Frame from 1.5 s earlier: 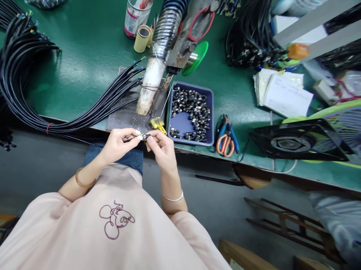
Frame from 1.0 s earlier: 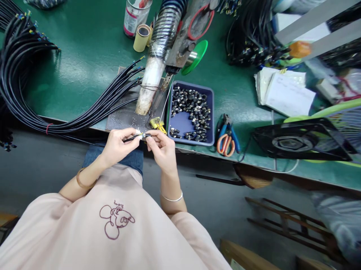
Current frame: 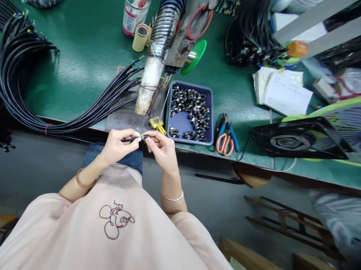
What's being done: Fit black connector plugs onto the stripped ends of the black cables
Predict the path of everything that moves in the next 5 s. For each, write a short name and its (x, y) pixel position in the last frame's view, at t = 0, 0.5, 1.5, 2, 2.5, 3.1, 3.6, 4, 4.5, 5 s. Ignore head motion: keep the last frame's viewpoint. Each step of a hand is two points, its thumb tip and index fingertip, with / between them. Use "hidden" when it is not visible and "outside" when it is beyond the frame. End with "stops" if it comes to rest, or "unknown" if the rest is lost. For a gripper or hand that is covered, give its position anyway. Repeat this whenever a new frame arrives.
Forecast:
black cable with stripped end: (128, 140) (128, 140) (130, 141) (130, 131) (132, 128) (132, 127) (131, 128) (131, 130) (131, 126) (131, 127)
black connector plug: (145, 137) (145, 137) (145, 138) (147, 128) (147, 126) stops
left hand: (139, 141)/(138, 144) (139, 140)/(137, 144) (141, 141)/(140, 145) (144, 131)/(140, 133) (146, 127)/(143, 130) (146, 127)/(143, 129) (145, 129)/(140, 131) (143, 130)/(140, 133) (145, 127)/(140, 133) (146, 126)/(141, 132)
right hand: (144, 137)/(141, 137) (144, 138)/(141, 137) (143, 138)/(141, 138) (154, 133)/(155, 134) (150, 129)/(150, 134) (151, 130)/(150, 134) (150, 133)/(149, 137) (150, 130)/(148, 134) stops

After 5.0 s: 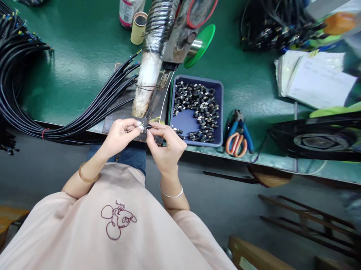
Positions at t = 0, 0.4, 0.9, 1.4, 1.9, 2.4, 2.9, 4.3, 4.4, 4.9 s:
black cable with stripped end: (129, 130) (128, 130) (129, 130) (129, 130) (130, 136) (130, 137) (130, 135) (131, 137) (130, 138) (128, 138)
silver solder wire: (165, 98) (166, 98) (165, 99) (166, 99) (171, 106) (175, 105) (170, 99) (164, 99) stops
left hand: (144, 129)/(139, 135) (143, 130)/(140, 135) (143, 131)/(137, 136) (143, 130)/(139, 135) (140, 135)/(139, 138) (140, 135)/(140, 138) (140, 134)/(141, 136) (140, 136)/(141, 138) (141, 137)/(141, 139) (144, 141)/(144, 140)
right hand: (150, 132)/(147, 136) (148, 135)/(147, 140) (149, 134)/(148, 139) (149, 134)/(148, 140) (174, 139)/(173, 139) (171, 145)/(167, 136) (149, 135)/(148, 140) (150, 136)/(149, 139) stops

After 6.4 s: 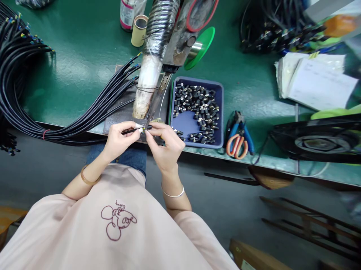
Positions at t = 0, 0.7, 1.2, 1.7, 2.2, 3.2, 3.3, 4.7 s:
black cable with stripped end: (129, 131) (131, 135) (130, 132) (130, 132) (130, 132) (131, 148) (130, 148) (126, 144)
black connector plug: (148, 128) (149, 131) (147, 128) (148, 128) (148, 127) (148, 145) (149, 145) (145, 141)
silver solder wire: (163, 98) (165, 100) (163, 99) (164, 99) (164, 99) (170, 106) (167, 107) (170, 118)
left hand: (142, 132)/(141, 131) (141, 135)/(140, 137) (142, 132)/(140, 136) (141, 132)/(142, 134) (140, 132)/(141, 134) (139, 148)/(142, 151) (141, 150)/(142, 149) (140, 146)/(140, 144)
right hand: (148, 132)/(147, 136) (150, 135)/(148, 139) (146, 132)/(145, 134) (148, 132)/(145, 136) (148, 134)/(147, 137) (147, 140)/(150, 151) (150, 141)/(151, 151) (184, 148)/(185, 142)

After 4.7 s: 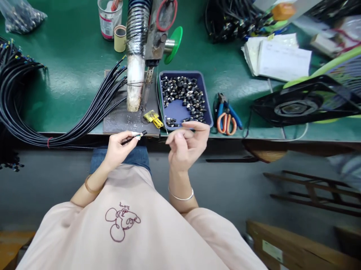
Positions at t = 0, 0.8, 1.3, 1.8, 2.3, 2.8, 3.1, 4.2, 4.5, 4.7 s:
black cable with stripped end: (127, 140) (128, 129) (127, 126) (129, 129) (129, 130) (130, 128) (130, 130) hidden hidden hidden
black connector plug: (144, 133) (143, 123) (143, 120) (145, 124) (145, 122) (145, 120) (145, 122) hidden hidden hidden
black cable with stripped end: hidden hidden hidden hidden hidden hidden hidden hidden (101, 107) (96, 95)
silver solder wire: (162, 106) (157, 90) (158, 88) (159, 93) (157, 89) (158, 89) (158, 89) (172, 84) (168, 77) (169, 81)
left hand: (141, 138)/(140, 137) (142, 125)/(139, 128) (143, 122)/(139, 125) (146, 127)/(140, 129) (144, 128)/(142, 130) (142, 125)/(142, 127) (142, 128)/(141, 130) (113, 114)/(113, 110) (106, 102)/(107, 102) (103, 107)/(101, 109)
right hand: (180, 130)/(179, 125) (147, 126)/(144, 129) (146, 122)/(144, 126) (173, 124)/(172, 125) (148, 127)/(148, 131) (148, 125)/(148, 129) (149, 127)/(150, 133) (182, 108)/(186, 111) (169, 101)/(170, 103) (172, 110)/(174, 112)

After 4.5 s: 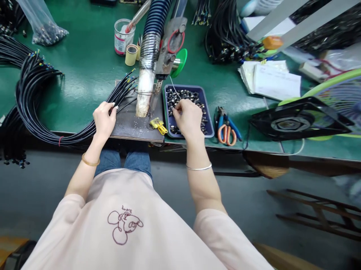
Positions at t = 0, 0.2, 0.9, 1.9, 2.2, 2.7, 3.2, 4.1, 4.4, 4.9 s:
black cable with stripped end: (111, 110) (110, 99) (132, 140) (138, 141) (133, 141) (133, 140) (136, 143) (134, 138) (135, 136) (136, 132)
black connector plug: hidden (175, 116) (162, 130) (152, 133) (150, 135) (155, 133) (152, 137) (153, 136) (152, 132) (152, 128)
silver solder wire: (174, 89) (175, 92) (166, 100) (165, 98) (162, 99) (165, 103) (164, 101) (164, 101) (164, 99) (167, 99)
left hand: (116, 106)/(117, 107) (116, 110)/(113, 112) (151, 136)/(145, 140) (154, 138)/(151, 141) (153, 137)/(147, 141) (152, 138)/(145, 139) (150, 144)/(149, 146) (149, 137)/(145, 141) (148, 136)/(145, 138) (149, 131)/(146, 135)
right hand: (174, 110)/(175, 112) (177, 118)/(178, 120) (162, 133)/(164, 137) (153, 136)/(153, 139) (151, 139)/(148, 140) (159, 138)/(158, 140) (155, 138)/(154, 141) (158, 139)/(157, 140) (156, 135)/(156, 138) (155, 134)/(156, 139)

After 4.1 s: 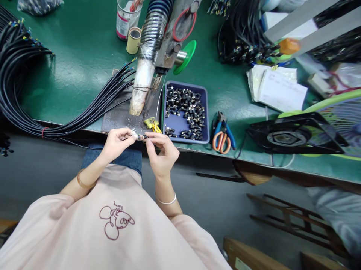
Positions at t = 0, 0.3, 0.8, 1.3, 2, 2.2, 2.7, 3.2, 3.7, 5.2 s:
black cable with stripped end: (124, 137) (125, 135) (127, 131) (128, 131) (128, 129) (128, 129) (128, 130) (128, 131) (129, 129) (124, 136)
black connector plug: (144, 137) (143, 132) (144, 128) (144, 126) (144, 126) (144, 126) (144, 126) (144, 126) (144, 124) (144, 132)
left hand: (139, 138)/(136, 141) (139, 136)/(136, 138) (140, 131)/(137, 134) (140, 132)/(138, 135) (140, 129)/(138, 132) (140, 128)/(137, 132) (141, 129)/(138, 132) (140, 132)/(136, 135) (140, 128)/(137, 132) (141, 135)/(135, 133)
right hand: (148, 141)/(147, 142) (148, 136)/(147, 139) (147, 134)/(147, 140) (145, 133)/(146, 138) (143, 132)/(145, 136) (143, 132)/(144, 136) (144, 132)/(143, 136) (144, 132)/(142, 133) (144, 130)/(141, 132) (170, 134)/(170, 131)

